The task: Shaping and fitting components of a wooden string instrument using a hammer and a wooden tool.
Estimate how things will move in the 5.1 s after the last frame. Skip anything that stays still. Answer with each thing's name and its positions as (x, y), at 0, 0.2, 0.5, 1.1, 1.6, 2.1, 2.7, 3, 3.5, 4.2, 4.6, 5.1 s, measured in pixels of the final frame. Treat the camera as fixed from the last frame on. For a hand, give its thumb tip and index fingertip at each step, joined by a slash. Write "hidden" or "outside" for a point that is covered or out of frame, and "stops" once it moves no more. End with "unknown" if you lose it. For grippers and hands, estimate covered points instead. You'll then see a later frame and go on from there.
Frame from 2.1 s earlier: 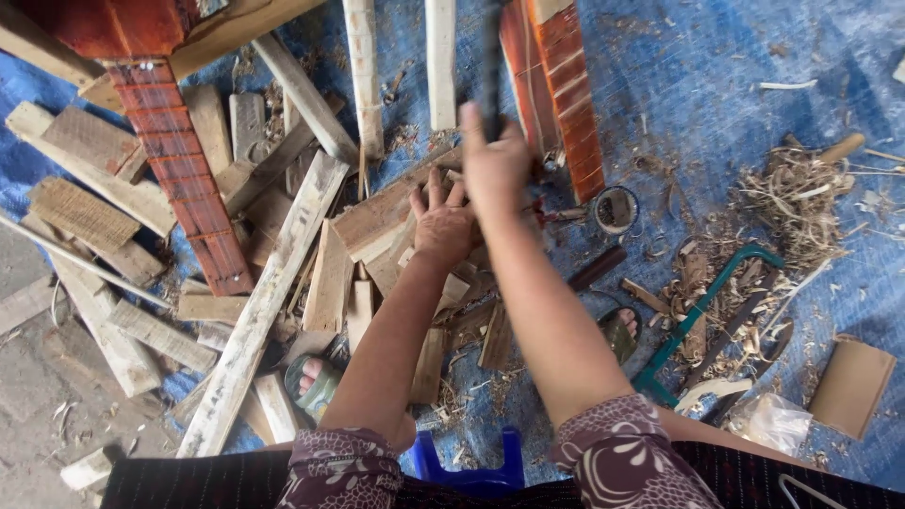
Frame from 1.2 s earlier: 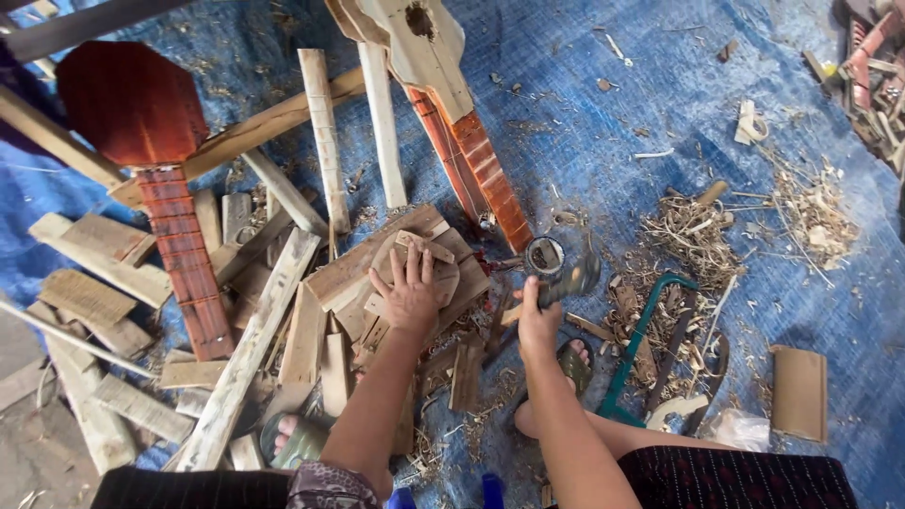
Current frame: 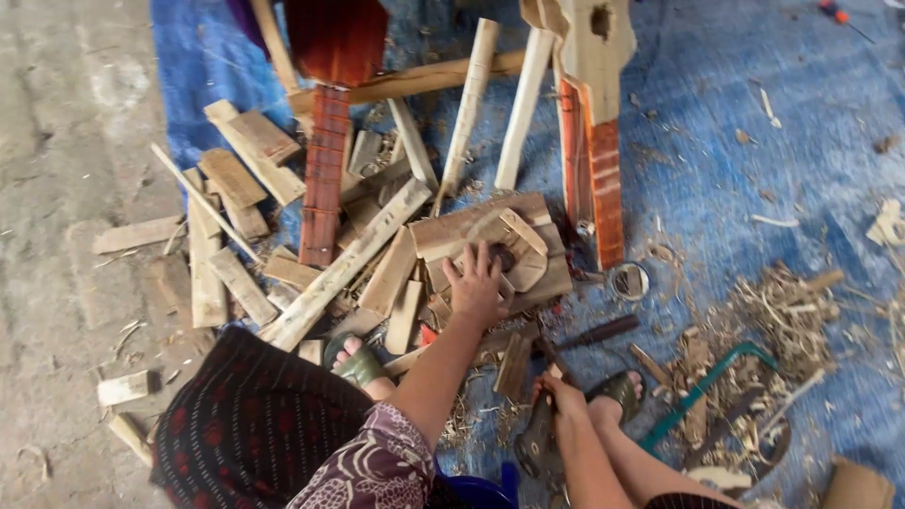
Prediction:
claw hammer with black and orange handle: (549, 389) (563, 392) (576, 366) (556, 315) (559, 301) (566, 295) (558, 277) (564, 272) (572, 363) stops
left hand: (517, 306)/(500, 256) (510, 314)/(498, 263) (519, 319)/(500, 267) (516, 325)/(510, 266) (517, 325)/(510, 266) (519, 323)/(510, 265) (518, 326)/(511, 262) (517, 324)/(510, 262) (515, 326)/(512, 266) (506, 328)/(497, 268) (480, 315)/(495, 248) (466, 304)/(459, 245)
right hand: (542, 370)/(538, 377) (557, 369)/(557, 367) (574, 347)/(596, 329) (548, 305)/(565, 279) (557, 291)/(578, 266) (563, 276)/(580, 251) (551, 264)/(561, 233) (559, 260)/(574, 235) (573, 340)/(588, 325) (567, 348)/(582, 325) stops

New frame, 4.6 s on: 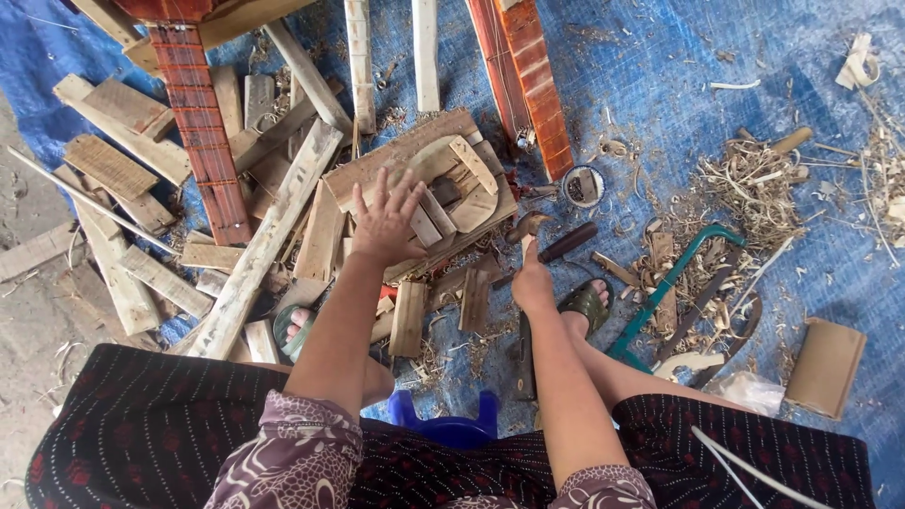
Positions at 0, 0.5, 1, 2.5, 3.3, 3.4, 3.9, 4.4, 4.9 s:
small wooden guitar-shaped body with braces: (438, 202) (429, 199) (416, 194) (424, 194) (419, 196) (419, 194) (417, 189) (402, 185) (403, 185)
left hand: (424, 258)/(422, 183) (409, 249)/(386, 187) (391, 243)/(371, 183) (468, 242)/(450, 196) (483, 241)/(453, 200) (482, 240)/(453, 199) (482, 232)/(444, 190) (473, 221)/(429, 183) (457, 230)/(436, 193)

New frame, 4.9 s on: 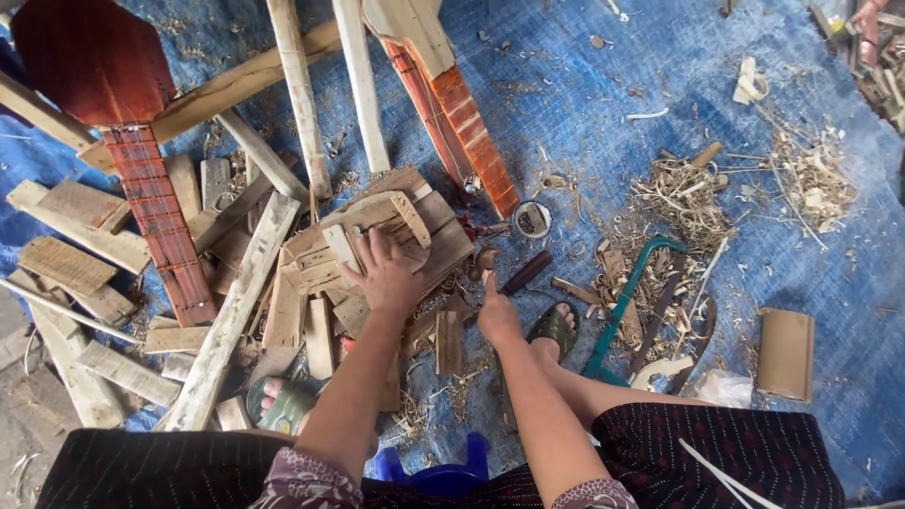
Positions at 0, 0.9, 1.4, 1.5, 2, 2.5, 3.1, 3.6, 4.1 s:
claw hammer with black and orange handle: (493, 311) (489, 308) (488, 308) (482, 306) (489, 309) (490, 309) (495, 305) (530, 261) (528, 257)
small wooden guitar-shaped body with braces: (361, 243) (362, 248) (362, 248) (362, 248) (362, 248) (362, 248) (375, 258) (381, 266) (382, 261)
left hand: (419, 278)/(394, 246) (255, 279)/(236, 255) (174, 381)/(163, 361) (156, 415)/(142, 397) (223, 442)/(184, 412) (318, 245)/(288, 220) (356, 296)/(321, 299) (371, 300)/(345, 309) (362, 296)/(337, 298)
right hand: (487, 311)/(492, 279) (489, 313)/(493, 273) (487, 310)/(490, 269) (476, 302)/(484, 265) (479, 297)/(490, 264) (481, 292)/(488, 270) (488, 274)/(481, 263) (521, 247)/(528, 247) (540, 229)/(530, 221)

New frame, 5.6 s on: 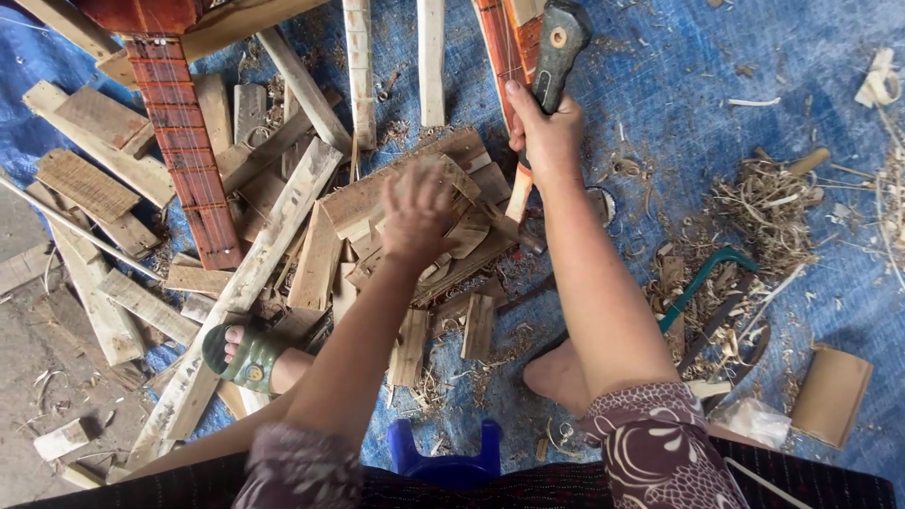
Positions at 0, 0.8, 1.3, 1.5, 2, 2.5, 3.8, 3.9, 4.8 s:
claw hammer with black and orange handle: (533, 141) (543, 132) (558, 146) (577, 180) (602, 281) (566, 308) (513, 287) (505, 280) (503, 264)
small wooden guitar-shaped body with braces: (417, 238) (421, 232) (422, 231) (423, 231) (441, 249) (460, 245) (462, 253) stops
left hand: (468, 247)/(451, 175) (482, 239)/(477, 180) (478, 240)/(476, 180) (472, 243)/(476, 183) (482, 235)/(462, 183) (438, 200)/(441, 185) (454, 230)/(435, 194) stops
right hand: (510, 89)/(517, 105) (537, 56)/(542, 61) (569, 62)/(562, 82) (590, 109)/(576, 131) (661, 253)/(627, 269) (577, 322)/(584, 299) (507, 301)/(517, 254) (498, 290)/(508, 244) (496, 274)/(499, 228)

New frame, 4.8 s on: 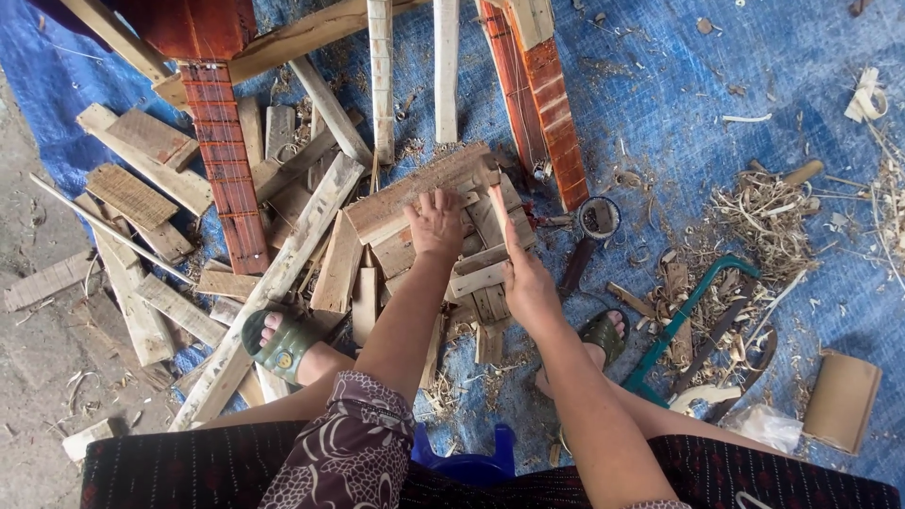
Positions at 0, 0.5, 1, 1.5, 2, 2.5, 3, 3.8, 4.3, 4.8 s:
claw hammer with black and orange handle: (513, 254) (507, 255) (509, 256) (509, 245) (511, 234) (515, 231) (518, 234) (531, 227) (519, 252) (546, 267)
right hand: (506, 264)/(509, 221) (502, 271)/(503, 228) (504, 271)/(510, 229) (504, 265)/(504, 221) (506, 255)/(501, 210) (512, 254)/(508, 209) (513, 259)/(507, 213) (522, 259)/(526, 204) (510, 270)/(515, 226) (538, 276)/(562, 234)

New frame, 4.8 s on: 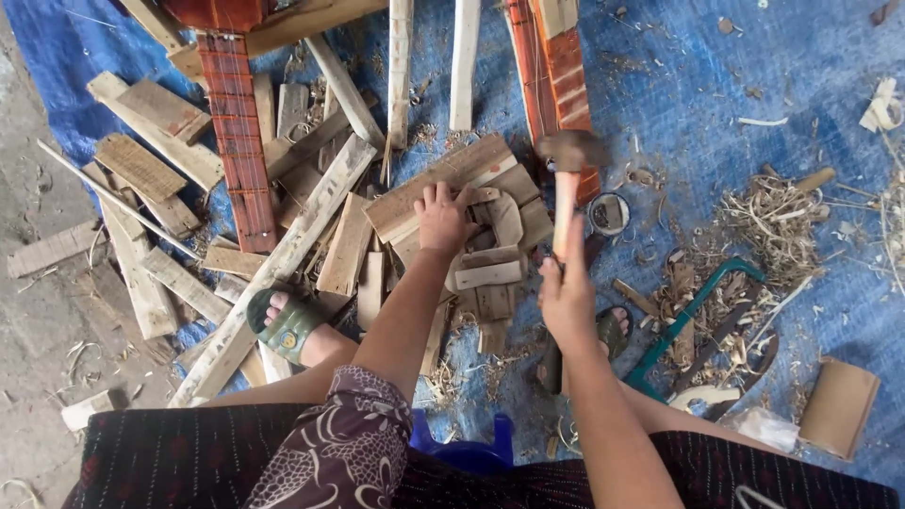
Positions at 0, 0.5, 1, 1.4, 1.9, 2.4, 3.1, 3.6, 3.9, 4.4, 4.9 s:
claw hammer with black and orange handle: (560, 254) (566, 306) (572, 299) (588, 276) (587, 280) (593, 279) (614, 281) (550, 204) (542, 180) (517, 154) (480, 152)
left hand: (475, 229)/(468, 188) (439, 242)/(418, 240) (511, 279)/(499, 285) (448, 295)/(446, 290) (423, 279)/(415, 289) (443, 260)/(420, 260) (461, 266)/(432, 231) (433, 251)/(436, 230) (429, 248)/(433, 233) (436, 251)/(432, 222) (429, 247)/(434, 222)
right hand: (552, 263)/(579, 222) (560, 300)/(555, 281) (588, 279)/(564, 282) (593, 286)/(610, 257) (582, 279)/(593, 273) (595, 270)/(619, 270) (712, 249)/(678, 246) (659, 125)/(608, 143) (631, 85)/(589, 113) (579, 37)/(548, 73) (506, 41)/(496, 62)

